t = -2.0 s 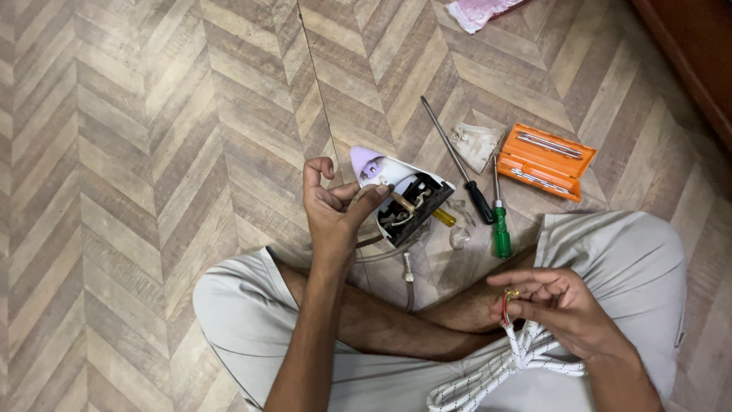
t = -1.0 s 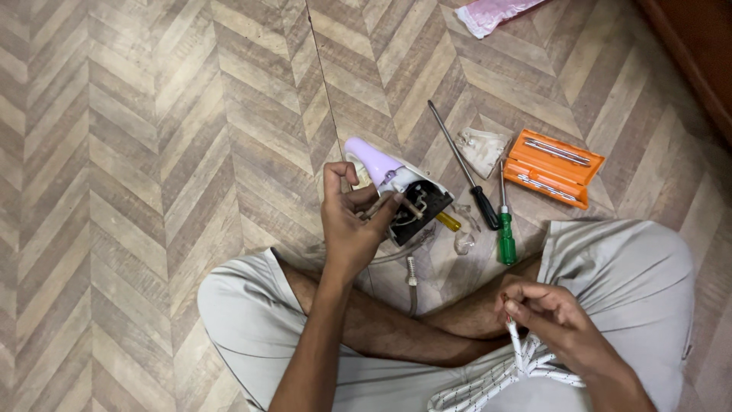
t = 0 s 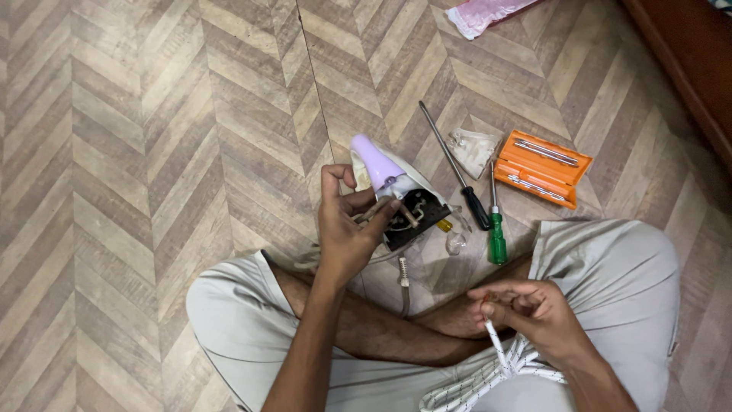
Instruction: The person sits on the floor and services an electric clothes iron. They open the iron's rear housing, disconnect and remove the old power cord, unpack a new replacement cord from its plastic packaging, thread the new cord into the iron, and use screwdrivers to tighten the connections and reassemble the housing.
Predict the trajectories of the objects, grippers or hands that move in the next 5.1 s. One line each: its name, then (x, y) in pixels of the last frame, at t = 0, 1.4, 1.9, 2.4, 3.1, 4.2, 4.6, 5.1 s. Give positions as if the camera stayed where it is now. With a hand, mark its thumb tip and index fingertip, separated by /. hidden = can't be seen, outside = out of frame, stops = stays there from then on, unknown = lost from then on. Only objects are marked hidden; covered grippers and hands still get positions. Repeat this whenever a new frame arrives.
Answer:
white and purple clothes iron: (396, 197) (394, 201) (391, 202) (385, 196) (390, 194) (395, 192) (415, 180) (399, 184)
white braided power cord bundle: (506, 366) (504, 360) (465, 327) (428, 250) (467, 257) (504, 320) stops
old grey-brown power cord: (380, 259) (380, 259) (380, 259) (380, 259) (380, 259) (380, 259) (374, 256) (390, 296)
left hand: (394, 201)/(355, 185) (391, 199)/(355, 175) (377, 201)/(346, 173) (359, 182)/(333, 158) (387, 193)/(356, 158) (370, 197)/(371, 165) (370, 171)/(358, 149) (369, 169)/(352, 165)
right hand: (488, 308)/(476, 294) (504, 284)/(493, 283) (425, 240)/(432, 193) (435, 295)/(423, 249) (487, 286)/(444, 263) (382, 249)/(418, 149) (435, 193)/(447, 163) (457, 174)/(429, 179)

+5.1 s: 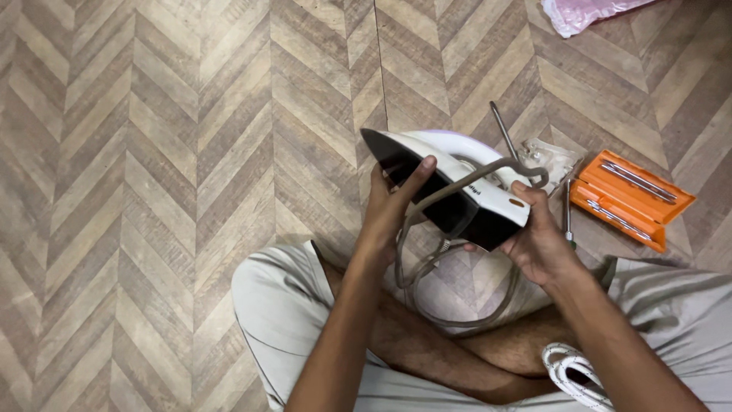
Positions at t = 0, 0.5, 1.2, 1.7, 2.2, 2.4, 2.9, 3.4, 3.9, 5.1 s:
white and purple clothes iron: (452, 187) (449, 180) (423, 195) (437, 214) (450, 226) (451, 222) (425, 205) (440, 183) (444, 168) (453, 210)
old grey-brown power cord: (446, 320) (471, 297) (495, 316) (496, 338) (497, 329) (494, 331) (492, 330) (488, 319) (498, 326) (403, 340)
left hand: (426, 168)/(402, 158) (423, 196)/(391, 137) (353, 176)/(390, 161) (380, 191)/(398, 128) (408, 197)/(417, 154) (410, 193)/(420, 149) (352, 168)/(395, 132) (401, 156)/(417, 148) (388, 152)/(436, 145) (378, 229)/(450, 152)
right hand: (520, 186)/(483, 185) (512, 203)/(506, 184) (484, 263)/(488, 185) (471, 209)/(483, 242) (482, 208)/(494, 241) (482, 206)/(490, 237) (448, 231)/(449, 224) (462, 169)/(467, 191) (481, 122)/(458, 149) (527, 256)/(482, 244)

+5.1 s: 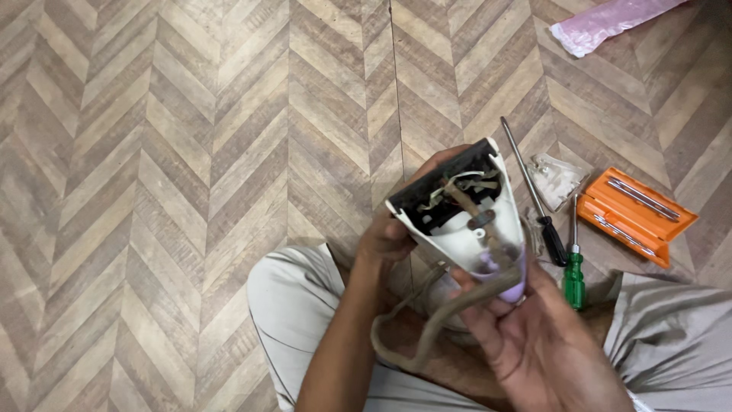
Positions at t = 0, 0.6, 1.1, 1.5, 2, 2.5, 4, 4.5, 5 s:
white and purple clothes iron: (463, 220) (483, 207) (473, 213) (481, 231) (483, 239) (471, 225) (501, 231) (474, 225) (471, 235)
old grey-brown power cord: (429, 338) (542, 317) (608, 242) (609, 248) (615, 244) (628, 269) (596, 252) (555, 308) (544, 323)
left hand: (391, 235)/(460, 163) (451, 231)/(469, 144) (419, 231)/(460, 145) (420, 257)/(473, 168) (422, 256)/(483, 176) (422, 224)/(462, 167) (452, 305)/(484, 173) (464, 275)/(466, 177) (435, 209)/(460, 189)
right hand: (535, 267)/(490, 254) (543, 312)/(573, 319) (668, 281)/(642, 246) (689, 242)/(656, 238) (644, 253)/(645, 207) (661, 233)/(628, 210) (541, 237)/(519, 233) (502, 255)/(493, 257) (488, 273)/(481, 266)

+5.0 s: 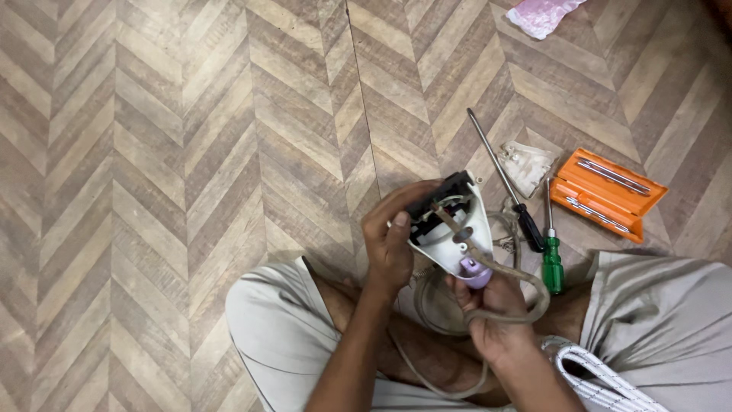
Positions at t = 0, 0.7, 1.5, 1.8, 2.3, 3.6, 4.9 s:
white and purple clothes iron: (453, 229) (447, 228) (455, 243) (470, 249) (480, 252) (469, 237) (456, 238)
old grey-brown power cord: (532, 309) (512, 325) (509, 338) (523, 345) (534, 347) (538, 324) (525, 326)
yellow tester screwdriver: hidden (486, 235) (509, 226) (651, 216) (666, 257) (586, 165) (511, 167)
green-handled screwdriver: (551, 251) (551, 251) (551, 251) (551, 251) (551, 251) (551, 251) (649, 247)
left hand: (408, 210)/(433, 186) (406, 194)/(435, 185) (424, 210)/(448, 200) (441, 219)/(461, 201) (452, 220)/(471, 204) (443, 214)/(450, 210) (420, 218)/(435, 213)
right hand: (477, 263)/(469, 257) (537, 250)/(529, 239) (504, 234)/(505, 206) (701, 210)/(664, 190) (697, 251)/(668, 245) (614, 138)/(610, 150) (639, 264)/(647, 253)

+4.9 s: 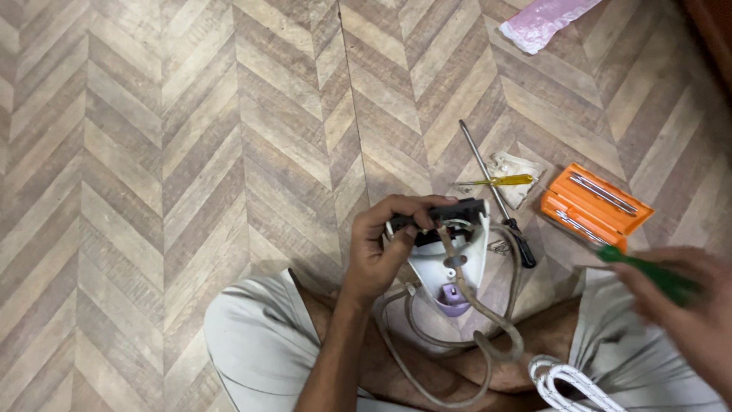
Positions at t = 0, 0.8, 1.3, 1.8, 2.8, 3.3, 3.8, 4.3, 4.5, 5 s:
white and purple clothes iron: (446, 252) (478, 275) (478, 277) (479, 276) (477, 265) (478, 262) (477, 261) (478, 263) (477, 261) (458, 251)
old grey-brown power cord: (515, 343) (526, 369) (528, 366) (531, 368) (532, 358) (536, 356) (538, 354) (536, 357) (535, 356) (522, 349)
green-handled screwdriver: (635, 265) (557, 281) (597, 214) (597, 210) (520, 205) (563, 201) (549, 198) (540, 185) (553, 182) (489, 189)
left hand: (410, 231)/(426, 226) (456, 247)/(455, 227) (463, 248)/(469, 222) (462, 246)/(470, 222) (457, 227)/(466, 212) (458, 225)/(466, 208) (458, 225)/(466, 208) (463, 226)/(470, 209) (460, 224)/(466, 205) (439, 213)/(446, 197)
right hand: (620, 277)/(627, 266) (650, 239)/(684, 272) (622, 183)/(625, 227) (628, 173)/(634, 219) (600, 194)/(615, 112) (576, 216)/(580, 159) (537, 203)/(548, 164) (567, 174)/(544, 143) (596, 156)/(578, 132) (551, 177)/(565, 76)

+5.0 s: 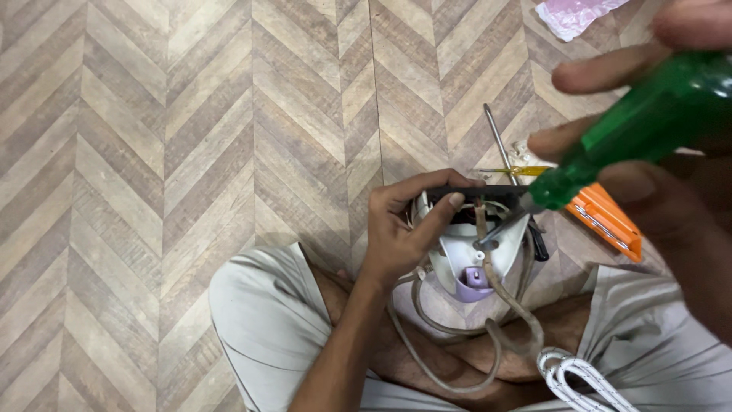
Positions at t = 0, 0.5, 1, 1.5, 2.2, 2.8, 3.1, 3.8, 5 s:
white and purple clothes iron: (475, 238) (475, 237) (473, 238) (475, 238) (489, 241) (487, 240) (484, 239) (484, 240) (428, 236)
old grey-brown power cord: (533, 341) (537, 339) (532, 339) (534, 341) (551, 342) (549, 341) (548, 341) (547, 341) (471, 306)
green-handled screwdriver: (589, 160) (588, 157) (619, 183) (598, 179) (602, 186) (618, 194) (611, 198) (609, 196) (525, 204)
left hand: (458, 198)/(467, 182) (457, 196)/(465, 180) (455, 195)/(463, 178) (456, 196)/(464, 178) (471, 202)/(480, 183) (469, 198)/(478, 182) (466, 198)/(475, 182) (465, 199)/(474, 183) (421, 192)/(426, 179)
right hand: (600, 166)/(636, 53) (594, 153)/(632, 70) (570, 201)/(615, 121) (611, 163)/(631, 84) (604, 94)/(619, 49) (593, 134)/(629, 72) (587, 144)/(634, 70) (576, 152)/(648, 54) (473, 226)/(538, 150)

